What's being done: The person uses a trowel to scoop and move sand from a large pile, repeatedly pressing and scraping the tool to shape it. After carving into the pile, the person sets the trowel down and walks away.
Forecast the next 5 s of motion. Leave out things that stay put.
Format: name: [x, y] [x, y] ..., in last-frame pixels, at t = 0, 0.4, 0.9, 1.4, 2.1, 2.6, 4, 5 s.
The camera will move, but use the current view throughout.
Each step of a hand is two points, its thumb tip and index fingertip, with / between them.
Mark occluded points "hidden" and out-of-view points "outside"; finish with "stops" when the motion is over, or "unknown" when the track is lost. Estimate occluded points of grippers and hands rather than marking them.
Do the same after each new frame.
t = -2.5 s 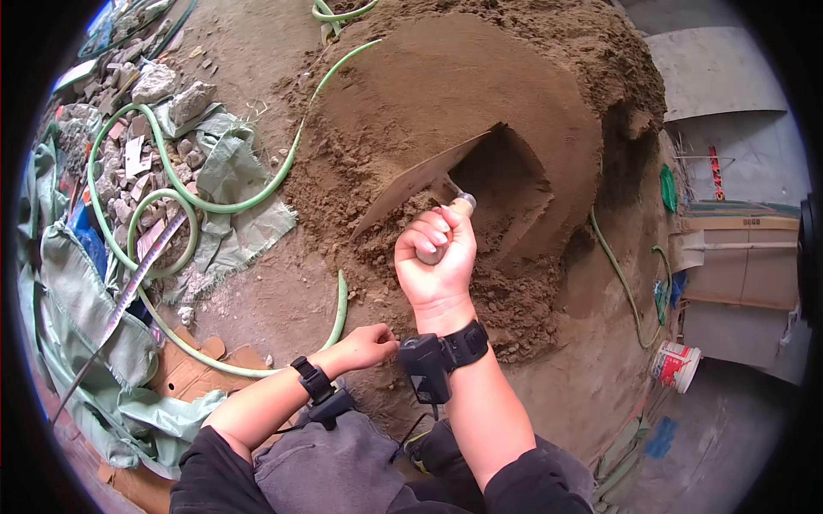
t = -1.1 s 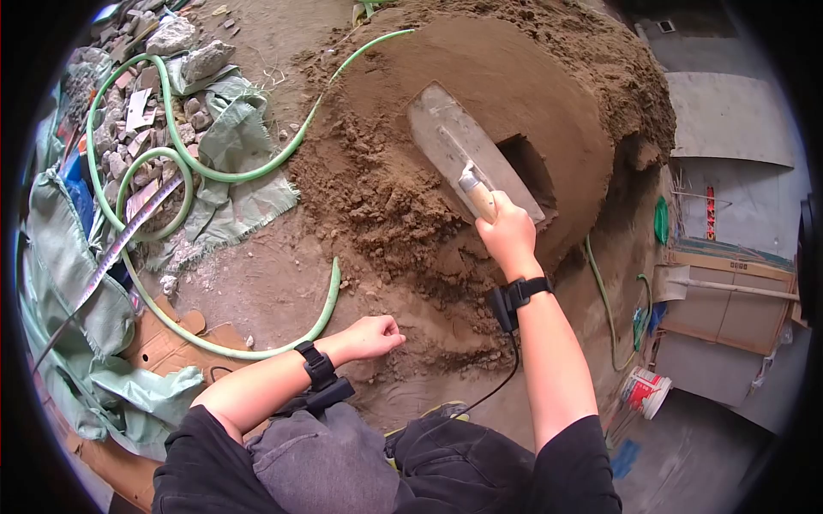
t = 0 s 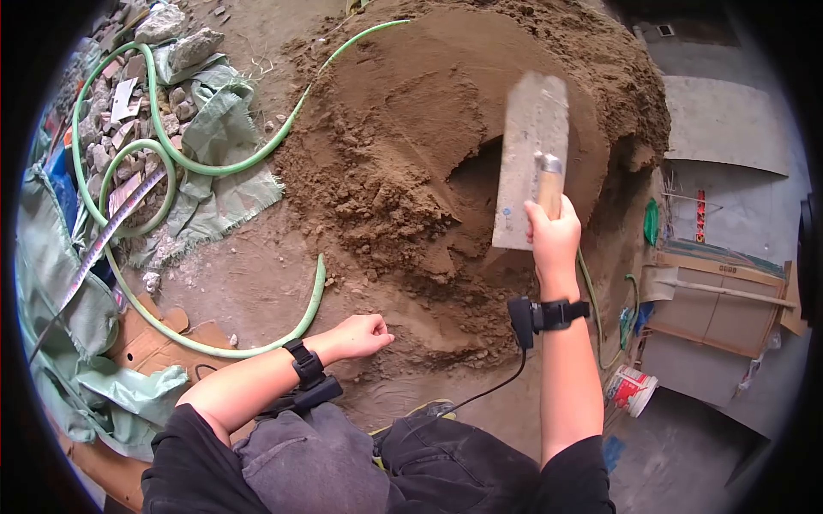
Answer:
metal trowel with wooden handle: [535, 161] [473, 109] [426, 103] [355, 155] [482, 289] [468, 333] [470, 251] [442, 195]
left hand: [392, 338]/[380, 338] [384, 332]/[373, 333] [372, 326]/[361, 326] [372, 329]/[361, 330] [388, 371]/[365, 361] outside outside outside/[498, 504]
right hand: [528, 201]/[537, 196] [484, 145]/[503, 115] [442, 136]/[453, 104] [395, 206]/[393, 169] [491, 321]/[503, 292] [463, 375]/[460, 361] [456, 282]/[460, 288] [429, 224]/[421, 234]

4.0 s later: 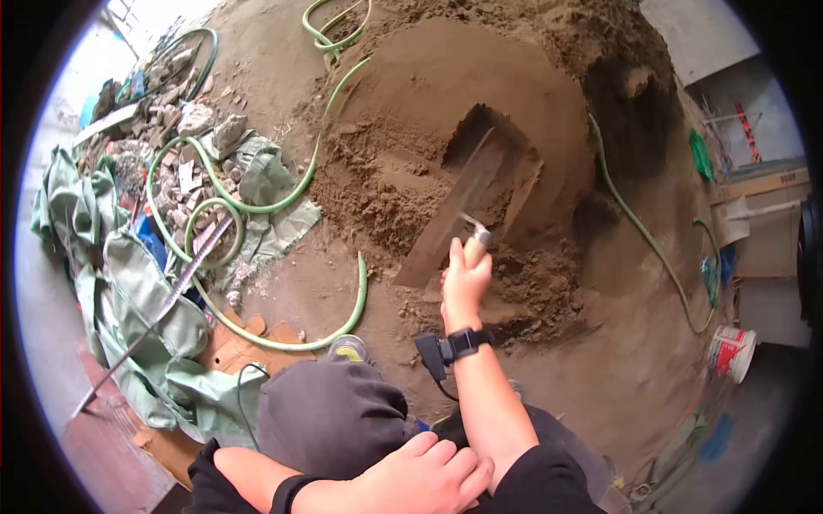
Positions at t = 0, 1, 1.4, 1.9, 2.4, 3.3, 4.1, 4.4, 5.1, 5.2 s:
metal trowel with wooden handle: [463, 212] [425, 174] [422, 171] [418, 176] [428, 198] [462, 205] [429, 255] [428, 266] [430, 221] [424, 216]
left hand: [466, 495]/[477, 462] [453, 487]/[474, 440] [447, 487]/[469, 440] [440, 490]/[459, 443] [448, 495]/[469, 450] [448, 502]/[464, 460] [451, 499]/[464, 460] [455, 505]/[468, 467] [445, 510]/[455, 481] [441, 509]/[451, 476]
right hand: [456, 242]/[466, 248] [422, 200]/[420, 210] [421, 195]/[418, 205] [413, 204]/[412, 214] [428, 227]/[426, 236] [462, 200]/[456, 214] [419, 262]/[411, 268] [409, 289]/[408, 293] [449, 251]/[459, 238] [446, 234]/[454, 221]

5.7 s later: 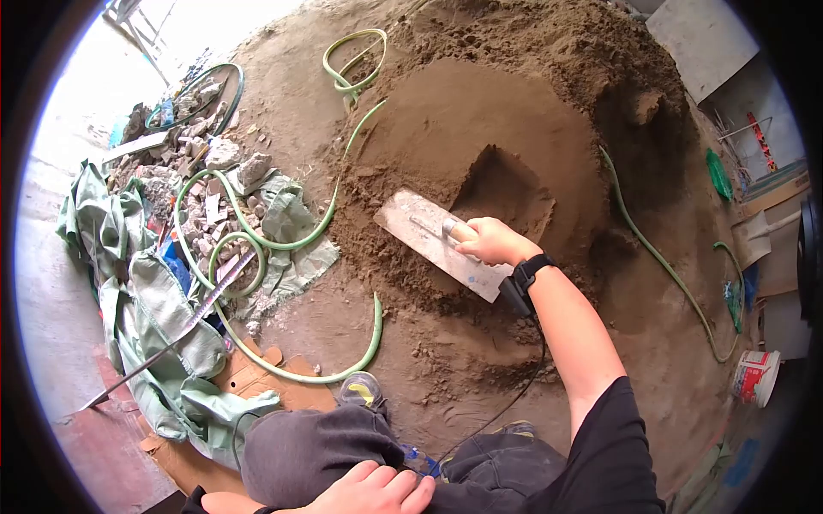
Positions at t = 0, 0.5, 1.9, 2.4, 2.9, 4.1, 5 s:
metal trowel with wooden handle: [441, 240] [435, 280] [435, 301] [463, 228] [470, 220] [601, 189] [529, 164]
left hand: outside/[428, 480] [429, 511]/[437, 472] [442, 507]/[456, 460] outside/[458, 476] outside/[449, 473] outside/[427, 505] outside/[431, 497]
right hand: [460, 249]/[465, 243] [455, 305]/[457, 293] [463, 324]/[465, 312] [490, 251]/[492, 241] [498, 244]/[496, 236] [593, 232]/[599, 234] [508, 182]/[517, 187]

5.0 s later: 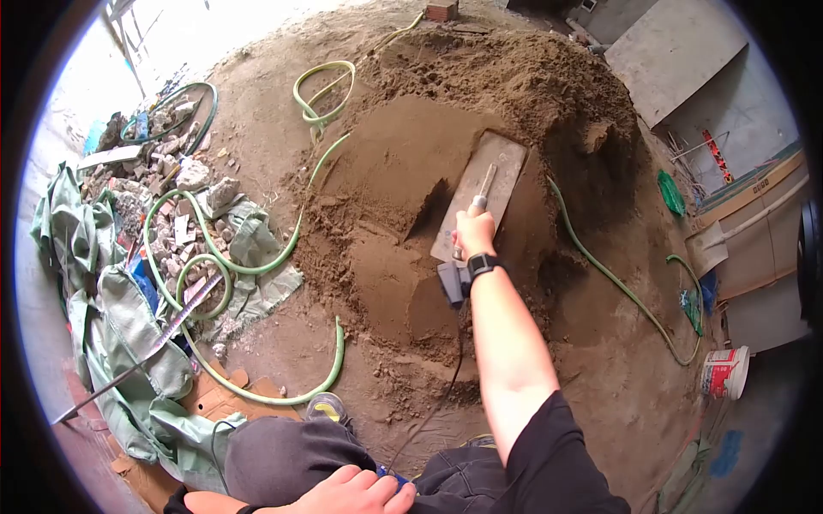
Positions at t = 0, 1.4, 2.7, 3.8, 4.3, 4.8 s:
metal trowel with wooden handle: [480, 195] [458, 192] [548, 220] [424, 299] [497, 328] [491, 269]
left hand: outside/[405, 491] outside/[383, 492] outside/[411, 504] outside/[405, 493] outside/[409, 490] outside/[428, 502]
right hand: [460, 212]/[469, 216] [442, 224]/[448, 223] [515, 267]/[528, 246] [448, 330]/[445, 326] [513, 365]/[515, 351] [462, 327]/[470, 314]

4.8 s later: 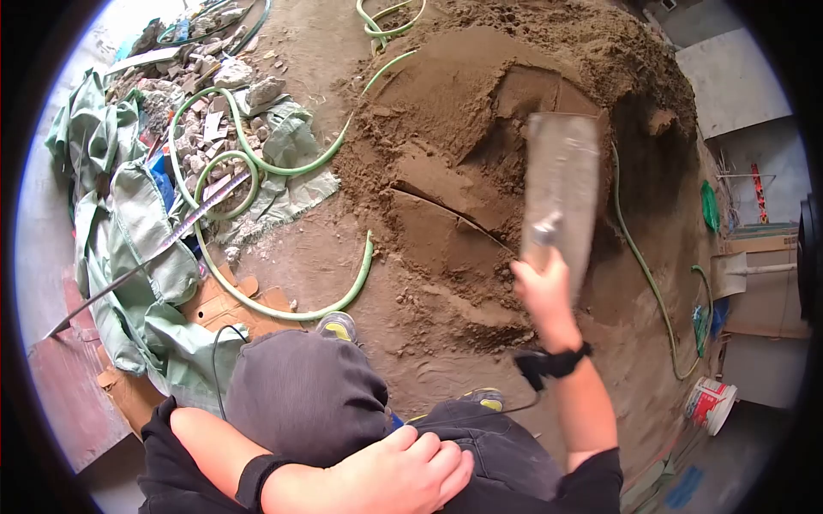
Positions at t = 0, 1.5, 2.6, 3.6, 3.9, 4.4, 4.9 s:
metal trowel with wooden handle: [558, 208] [550, 269] [599, 245] [607, 262] [618, 243] [576, 246] [601, 232]
left hand: [434, 495]/[462, 454] [470, 477]/[499, 410] [430, 440]/[457, 381] [431, 453]/[454, 397] [432, 452]/[454, 394] [419, 456]/[441, 399] [424, 454]/[446, 398]
right hand: [516, 262]/[525, 251] [528, 323]/[537, 309] [604, 277]/[604, 271] [580, 300]/[593, 290] [598, 289]/[609, 280] [571, 279]/[584, 265] [586, 255]/[587, 241]

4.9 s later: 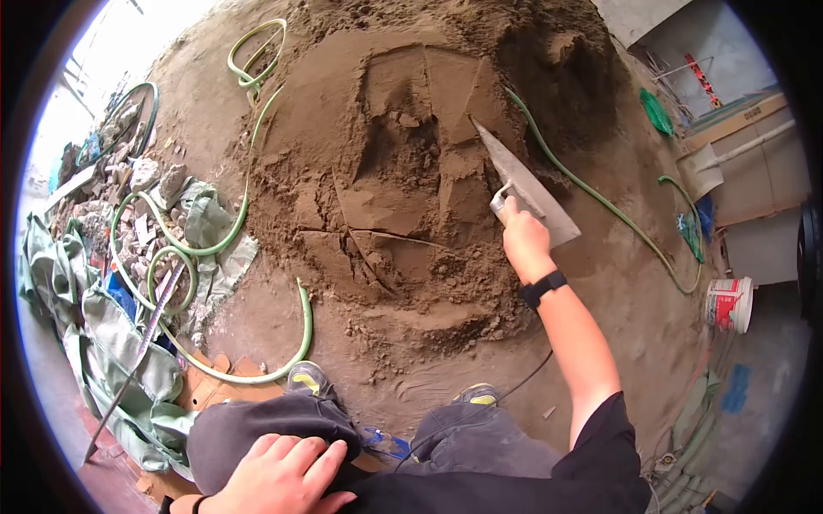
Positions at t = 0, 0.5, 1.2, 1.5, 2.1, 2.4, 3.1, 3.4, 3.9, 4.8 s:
metal trowel with wooden handle: [525, 190] [547, 100] [507, 138] [473, 196] [457, 229] [481, 244] [538, 239] [537, 162] [503, 90] hidden
left hand: [342, 498]/[341, 446] [343, 494]/[342, 441] [350, 496]/[354, 443] [345, 493]/[347, 439] [345, 477]/[346, 425] [341, 482]/[341, 430] [328, 506]/[332, 457] [337, 509]/[343, 462] [359, 496]/[360, 441] unknown
right hand: [517, 221]/[514, 206] [526, 158]/[537, 132] [503, 186]/[506, 158] [477, 256]/[489, 225] [452, 230]/[461, 226] [483, 277]/[491, 263] [544, 266]/[549, 255] [536, 191]/[544, 175] [501, 103]/[519, 81] unknown

